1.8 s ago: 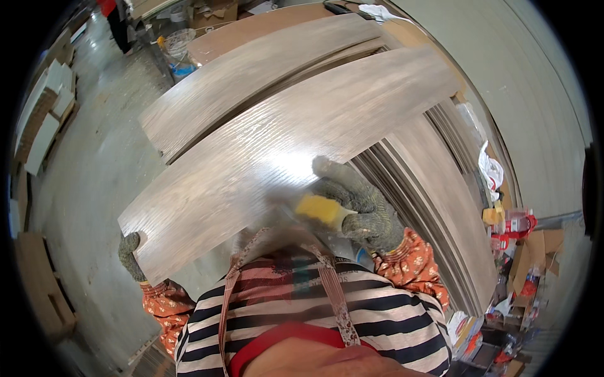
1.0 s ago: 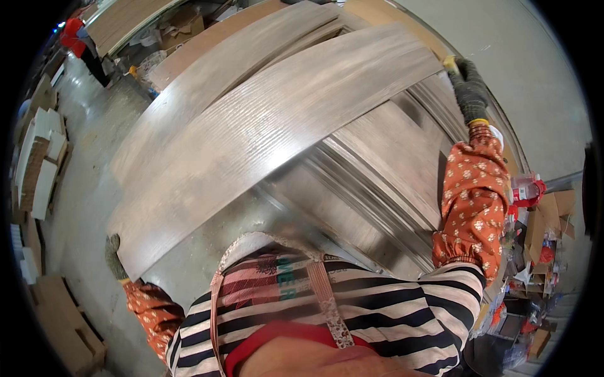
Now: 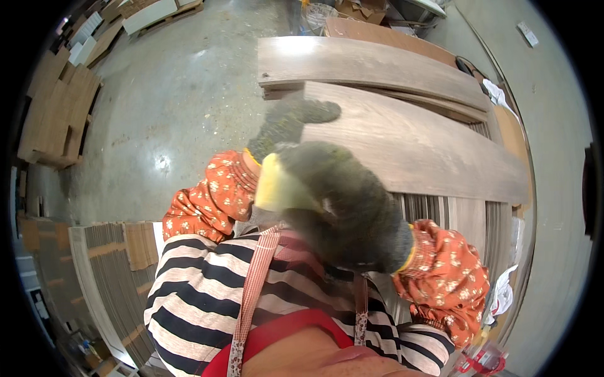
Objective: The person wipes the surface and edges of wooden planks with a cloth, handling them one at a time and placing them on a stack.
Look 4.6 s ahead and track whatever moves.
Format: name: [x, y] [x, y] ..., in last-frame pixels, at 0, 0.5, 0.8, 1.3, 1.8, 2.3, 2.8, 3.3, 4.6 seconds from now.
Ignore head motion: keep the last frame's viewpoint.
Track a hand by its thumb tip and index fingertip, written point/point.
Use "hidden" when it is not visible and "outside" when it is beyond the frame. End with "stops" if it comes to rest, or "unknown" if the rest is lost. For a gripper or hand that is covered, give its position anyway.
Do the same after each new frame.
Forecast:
yellow sanding sponge: [278, 186] [402, 35] [208, 87] outside [405, 302] [348, 194] [304, 151] [439, 301] [434, 181]
grey wood-grain plank: [425, 151] [419, 174] [400, 233] [444, 196] [439, 211] [377, 113] [361, 86] [367, 83] [459, 97]
grey wood-grain plank: [469, 217] [469, 217] [469, 217] [469, 217] [469, 217] [469, 217] [469, 217] [469, 217] [455, 290]
left hand: [319, 120]/[327, 111] [364, 151]/[367, 138] [368, 174]/[374, 136] [355, 201]/[374, 205] [347, 196]/[362, 178] [225, 128]/[241, 116] [223, 97]/[230, 96] [227, 89]/[246, 74] [459, 207]/[474, 200]
right hand: [307, 198]/[308, 143] [397, 36]/[395, 32] [227, 77]/[225, 70] [401, 75]/[399, 58] [408, 314]/[438, 278] [335, 210]/[336, 179] [307, 176]/[315, 144] [422, 304]/[450, 305] [413, 203]/[430, 183]

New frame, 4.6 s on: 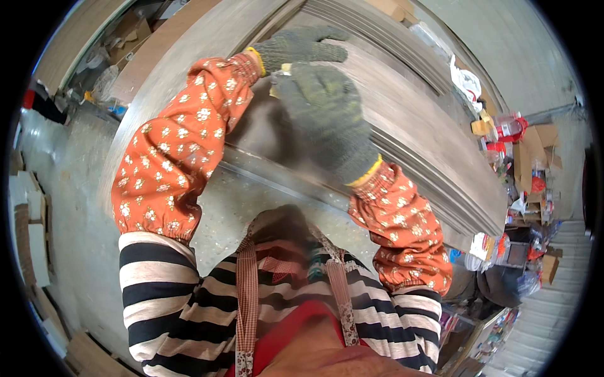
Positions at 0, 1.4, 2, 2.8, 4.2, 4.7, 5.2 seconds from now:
yellow sanding sponge: [281, 77] [443, 167] [496, 227] [503, 194] [310, 30] [424, 58] [496, 154]
grey wood-grain plank: [415, 123] [499, 205] [509, 224] [500, 199] [372, 103] [414, 101] [434, 120]
left hand: [335, 60]/[343, 41] [438, 118]/[446, 97] [443, 144]/[451, 126] [462, 177]/[472, 153] [420, 153]/[439, 133] [347, 114]/[351, 100] [309, 79]/[308, 64]
right hand: [290, 111]/[280, 83] [446, 192]/[457, 175] [493, 234]/[502, 232] [505, 197]/[506, 194] [307, 34]/[304, 23] [431, 80]/[431, 60] [495, 162]/[498, 153]

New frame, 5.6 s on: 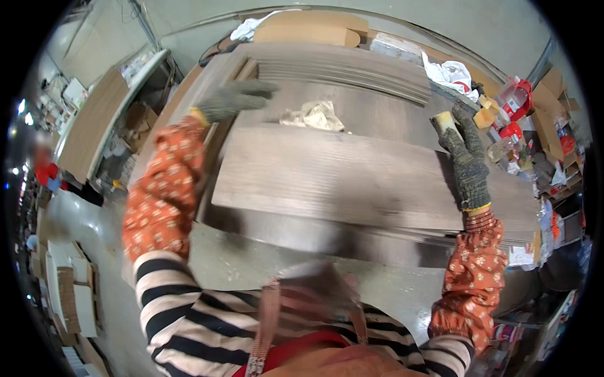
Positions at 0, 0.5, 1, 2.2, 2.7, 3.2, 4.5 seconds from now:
yellow sanding sponge: [444, 123] [449, 129] [442, 128] [461, 119] [517, 172] [538, 169] [241, 148]
grey wood-grain plank: [368, 179] [365, 183] [392, 160] [372, 163] [381, 179] [396, 147] [324, 122]
crumpled off-white cloth: [316, 116] [312, 121] [299, 144] hidden hidden hidden hidden
left hand: [263, 107]/[274, 91] [309, 125]/[311, 122] [295, 167]/[275, 123] [237, 123]/[238, 110] [209, 138]/[217, 124] [162, 112]/[162, 110] [203, 111]/[216, 95]
right hand: [452, 135]/[456, 116] [452, 139]/[463, 116] [442, 142]/[443, 124] [462, 137]/[476, 118] [520, 178]/[520, 177] [529, 166]/[528, 160] [253, 162]/[240, 140]

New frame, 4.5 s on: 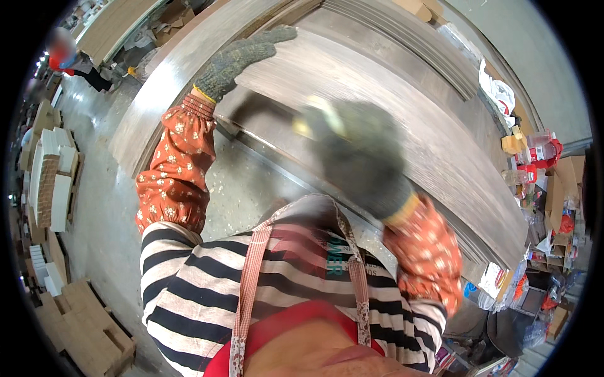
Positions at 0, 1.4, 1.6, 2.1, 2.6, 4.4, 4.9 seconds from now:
yellow sanding sponge: [313, 118] [521, 246] [528, 216] [475, 144] [470, 122] [533, 183] [459, 112]
grey wood-grain plank: [401, 123] [460, 192] [454, 180] [432, 154] [390, 113] [397, 119] [407, 152]
left hand: [270, 50]/[288, 36] [318, 126]/[370, 118] [323, 126]/[375, 119] [341, 134]/[387, 121] [315, 130]/[337, 107] [273, 76]/[262, 60] [237, 87]/[247, 85]
right hand: [320, 140]/[317, 109] [521, 248]/[526, 244] [528, 219]/[531, 218] [473, 154]/[479, 139] [465, 121]/[466, 110] [529, 189]/[540, 183] [437, 145]/[439, 130]

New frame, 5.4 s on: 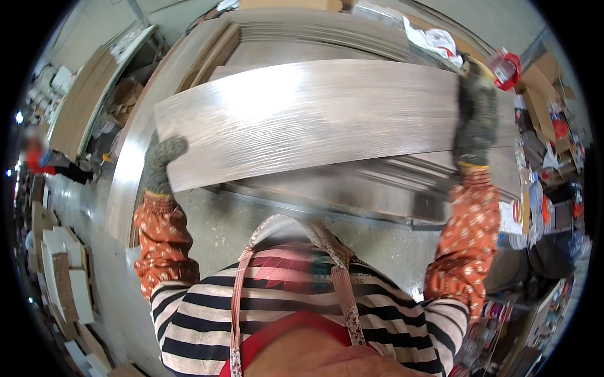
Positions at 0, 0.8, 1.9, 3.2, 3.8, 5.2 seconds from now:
yellow sanding sponge: [478, 68] [209, 93] [234, 87] [484, 40] [415, 96] [119, 181]
grey wood-grain plank: [316, 118] [343, 92] [303, 101] [294, 116] [299, 117] [162, 163]
left hand: [178, 142]/[175, 124] [186, 159]/[167, 127] [189, 173]/[172, 136] [161, 211]/[161, 201] [170, 173]/[172, 151] [120, 293]/[112, 255]
right hand: [479, 85]/[477, 67] [217, 143]/[193, 93] [268, 119]/[223, 82] [484, 44]/[479, 35] [426, 113]/[409, 87] [138, 190]/[129, 175]

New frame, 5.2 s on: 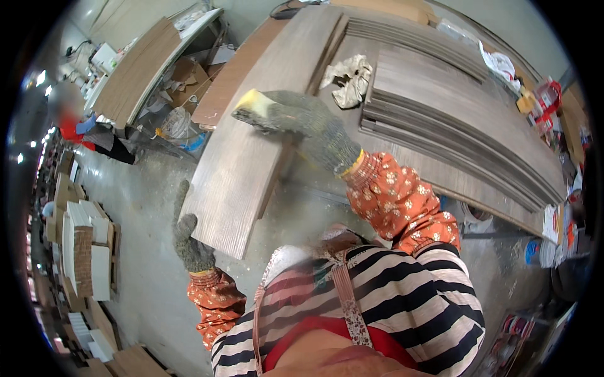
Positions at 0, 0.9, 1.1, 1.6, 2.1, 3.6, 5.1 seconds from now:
yellow sanding sponge: [252, 105] [523, 156] [519, 154] [370, 86] [377, 88] [530, 161] [532, 123]
grey wood-grain plank: [264, 118] [267, 98] stops
grey wood-grain plank: [472, 118] [472, 118] [466, 100] [462, 96] [467, 102] [524, 149] [467, 118]
left hand: [193, 217]/[190, 185] [355, 89]/[352, 77] [381, 56]/[376, 46] [394, 75]/[397, 56] [396, 71]/[395, 55] [502, 119]/[501, 104] [456, 123]/[460, 103]
right hand: [275, 114]/[259, 105] [523, 164]/[530, 149] [518, 165]/[525, 149] [381, 107]/[375, 88] [385, 111]/[384, 86] [528, 176]/[535, 162] [534, 126]/[533, 119]

